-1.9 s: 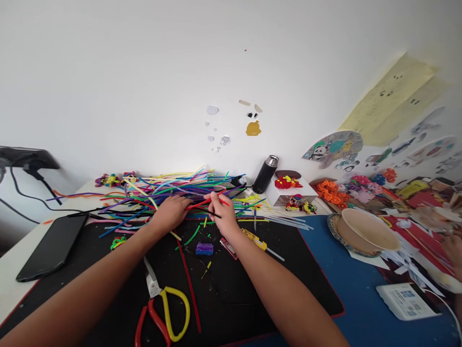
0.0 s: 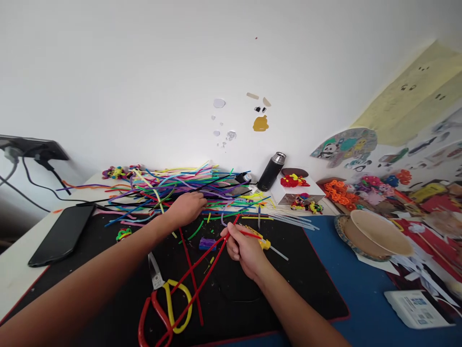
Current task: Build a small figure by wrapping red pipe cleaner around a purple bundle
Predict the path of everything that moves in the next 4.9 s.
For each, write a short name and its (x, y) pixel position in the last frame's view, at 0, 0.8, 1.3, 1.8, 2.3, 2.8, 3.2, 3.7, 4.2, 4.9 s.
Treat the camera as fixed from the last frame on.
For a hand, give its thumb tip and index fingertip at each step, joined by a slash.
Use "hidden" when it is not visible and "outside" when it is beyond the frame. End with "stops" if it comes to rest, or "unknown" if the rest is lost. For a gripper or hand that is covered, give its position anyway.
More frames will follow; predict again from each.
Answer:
bunch of red pipe cleaners: (208, 260) (214, 257) (205, 226) (201, 252) (200, 257) (196, 260) stops
left hand: (204, 206)/(205, 209) (186, 202)/(184, 205) (171, 230)/(172, 231) (188, 236)/(190, 240) (188, 213)/(186, 216) (200, 202)/(200, 203) (197, 192)/(198, 193) (202, 207)/(203, 210) (204, 199)/(204, 204) (213, 221)/(205, 217)
right hand: (229, 222)/(223, 236) (236, 215)/(229, 227) (204, 228)/(198, 230) (204, 276)/(189, 264) (205, 279)/(188, 266) (196, 279)/(187, 267) (195, 279)/(188, 270) (196, 276)/(188, 270) (197, 275)/(189, 273) (210, 243)/(206, 243)

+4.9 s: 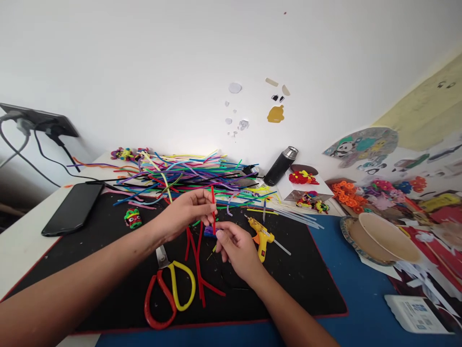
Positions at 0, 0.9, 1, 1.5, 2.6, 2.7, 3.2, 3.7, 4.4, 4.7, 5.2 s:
long red pipe cleaner: (197, 262) (197, 262) (197, 262) (199, 256) (223, 210) (224, 211) (225, 211) (208, 213) (206, 254) (229, 269) (230, 252)
bunch of red pipe cleaners: (199, 249) (199, 249) (199, 249) (198, 247) (229, 208) (229, 209) (234, 210) (245, 214) stops
short red pipe cleaner piece: (214, 210) (200, 224) (201, 224) hidden hidden hidden hidden hidden hidden hidden hidden
purple pipe cleaner bundle: (209, 231) (209, 231) (209, 231) (209, 231) (209, 231) (209, 231) (209, 231) (209, 231) (209, 231) (209, 231) (214, 222)
left hand: (222, 209)/(213, 205) (181, 233)/(202, 232) (184, 236)/(206, 235) (193, 240)/(193, 244) (226, 203)/(229, 203) (226, 202)/(229, 199) (221, 212)/(219, 213) (217, 205)/(213, 204) (182, 236)/(179, 236) (196, 236)/(198, 232) (214, 228)/(216, 223)
right hand: (217, 230)/(212, 230) (201, 252)/(197, 253) (204, 256)/(199, 259) (209, 255)/(204, 260) (223, 244)/(216, 250) (222, 246)/(215, 252) (224, 244)/(216, 250) (226, 231)/(219, 237) (225, 213)/(215, 231) (234, 209)/(228, 235) (237, 204)/(230, 225)

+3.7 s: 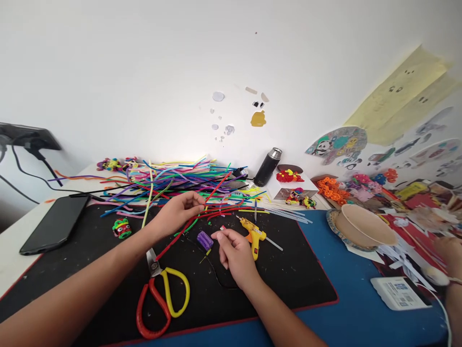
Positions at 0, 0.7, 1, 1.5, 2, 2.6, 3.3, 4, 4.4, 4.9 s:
long red pipe cleaner: (198, 214) (198, 252) (220, 264) (221, 248) (236, 248) (229, 254) (228, 256) (231, 251) stops
purple pipe cleaner bundle: (205, 240) (205, 240) (205, 240) (207, 225) (213, 214) (212, 217) (210, 220) (211, 214) (209, 217) (208, 216)
left hand: (207, 206)/(204, 206) (173, 239)/(171, 240) (188, 239)/(191, 235) (206, 230)/(208, 225) (212, 218)/(214, 212) (217, 212)/(213, 214) (214, 216)/(208, 216) (212, 208)/(207, 214) (212, 222)/(209, 220) (214, 223)/(213, 222)
right hand: (217, 231)/(211, 239) (215, 212)/(207, 232) (223, 208)/(220, 234) (227, 203)/(221, 225) (227, 202)/(221, 218) (217, 210)/(211, 224) (216, 211)/(210, 227) (217, 211)/(215, 218) (210, 216)/(209, 222) (219, 210)/(216, 219)

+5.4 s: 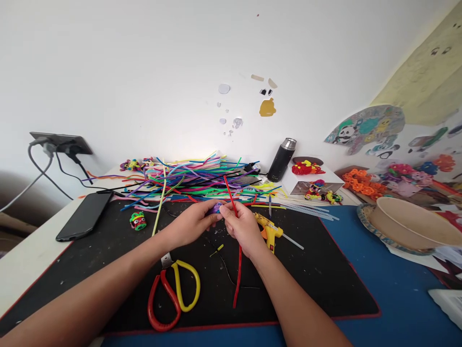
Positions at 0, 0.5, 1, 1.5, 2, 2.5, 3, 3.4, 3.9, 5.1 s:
left hand: (223, 215)/(223, 216) (225, 214)/(228, 211) (226, 208)/(230, 197) (223, 204)/(226, 201) (217, 197)/(223, 197) (216, 197)/(223, 200) (219, 198)/(226, 201) (220, 199)/(224, 200) (222, 203)/(225, 199) (223, 213)/(225, 200)
right hand: (219, 205)/(225, 212) (221, 204)/(224, 212) (222, 204)/(225, 212) (221, 205)/(224, 212) (216, 209)/(217, 206) (214, 213)/(214, 204) (213, 215)/(214, 204) (214, 213)/(214, 201) (213, 214)/(214, 199) (218, 208)/(216, 205)

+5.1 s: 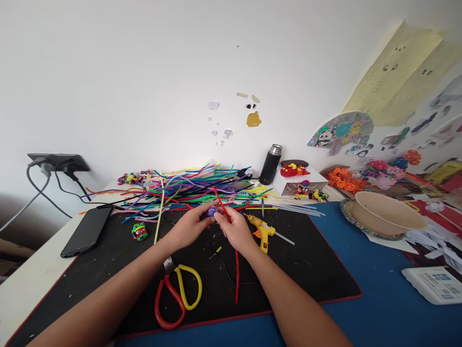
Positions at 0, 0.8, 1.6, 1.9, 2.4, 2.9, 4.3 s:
long red pipe cleaner: (236, 248) (237, 244) (237, 244) (238, 244) (237, 245) (238, 245) (243, 265)
left hand: (219, 217)/(221, 205) (219, 220)/(219, 200) (220, 215)/(224, 207) (220, 216)/(225, 205) (220, 217)/(224, 205) (220, 218)/(225, 206) (208, 219)/(212, 220)
right hand: (214, 213)/(212, 210) (219, 208)/(218, 213) (217, 210)/(215, 215) (217, 209)/(217, 217) (215, 211)/(216, 216) (217, 210)/(216, 214) (211, 217)/(209, 222)

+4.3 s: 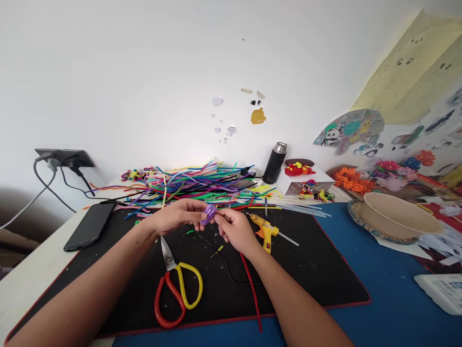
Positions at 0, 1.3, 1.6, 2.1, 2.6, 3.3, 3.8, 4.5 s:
long red pipe cleaner: (245, 265) (240, 261) (223, 235) (195, 239) (187, 275) (226, 299) (215, 294) (202, 250)
purple pipe cleaner bundle: (209, 214) (211, 230) stops
yellow hot glue gun: (266, 230) (266, 230) (266, 230) (262, 232) (262, 231) (238, 220) (240, 214) (233, 202)
left hand: (210, 217)/(214, 218) (220, 211)/(218, 214) (203, 190)/(201, 196) (186, 178)/(188, 183) (213, 207)/(208, 215) (234, 231)/(230, 233) (234, 234)/(230, 238) (201, 192)/(199, 192)
right hand: (213, 215)/(211, 220) (217, 212)/(214, 218) (212, 212)/(209, 222) (264, 223)/(269, 234) (264, 237)/(271, 237) (237, 224)/(248, 228) (237, 217)/(231, 221) (231, 199)/(217, 211)

